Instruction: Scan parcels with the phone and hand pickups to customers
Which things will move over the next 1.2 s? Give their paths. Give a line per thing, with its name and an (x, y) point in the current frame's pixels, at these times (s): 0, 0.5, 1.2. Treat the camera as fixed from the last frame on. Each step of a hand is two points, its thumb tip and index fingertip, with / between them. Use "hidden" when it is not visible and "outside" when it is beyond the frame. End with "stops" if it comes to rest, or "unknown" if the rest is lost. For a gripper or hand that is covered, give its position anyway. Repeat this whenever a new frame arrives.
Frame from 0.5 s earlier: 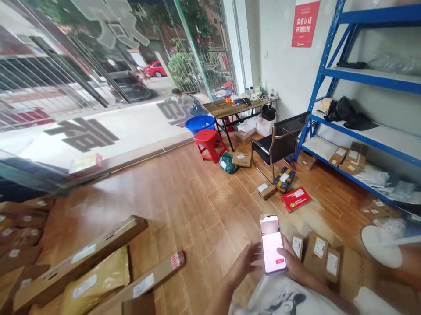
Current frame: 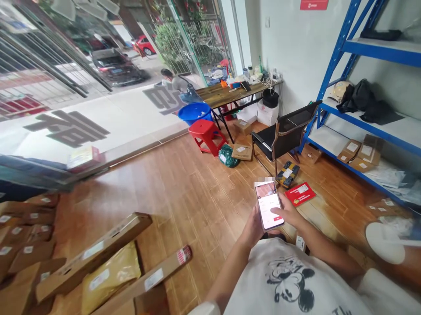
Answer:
smartphone: (269, 205) (260, 189) (252, 184)
left hand: (257, 205)/(267, 195) (247, 187)/(259, 179) (243, 189)/(252, 174)
right hand: (269, 209)/(269, 199) (258, 189)/(262, 176) (256, 190)/(251, 184)

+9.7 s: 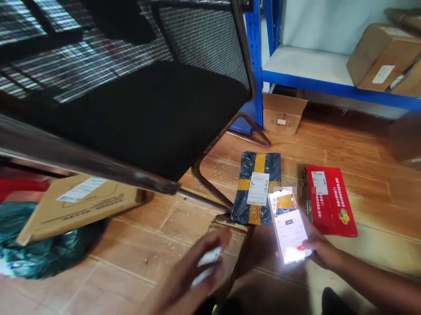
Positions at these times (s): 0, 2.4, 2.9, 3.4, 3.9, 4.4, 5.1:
smartphone: (289, 226) (317, 228) (316, 227) (315, 226) (317, 219) (295, 258) (270, 283)
small cardboard box with white label: (220, 254) (234, 252) (264, 237) (266, 234) (279, 219) (275, 213) (272, 216)
left hand: (212, 252)/(221, 226) (218, 255)/(221, 257) (253, 265)/(247, 255) (254, 244)/(245, 231) (272, 242)/(267, 209) (268, 244)/(277, 240) (239, 298)/(242, 299)
right hand: (297, 245)/(283, 207) (319, 258)/(311, 213) (316, 255)/(311, 212) (317, 257)/(312, 210) (321, 243)/(318, 202) (309, 293)/(291, 240) outside/(266, 260)

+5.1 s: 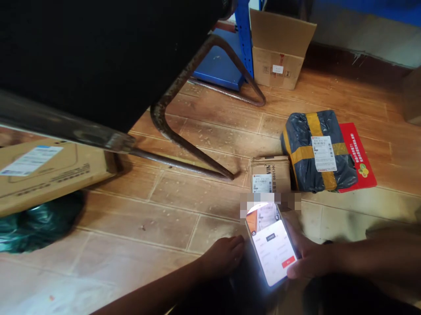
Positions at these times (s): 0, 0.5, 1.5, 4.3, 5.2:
smartphone: (271, 243) (272, 239) (277, 232) hidden hidden
right hand: (290, 284)/(265, 222) (285, 281)/(267, 216) (285, 265)/(272, 210) unknown

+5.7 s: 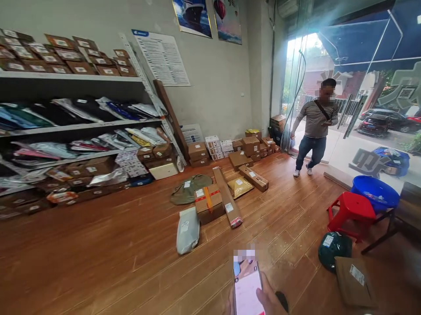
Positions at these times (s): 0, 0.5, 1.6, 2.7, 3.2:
smartphone: (248, 287) outside outside outside outside
right hand: (259, 291)/(249, 274) outside outside outside outside

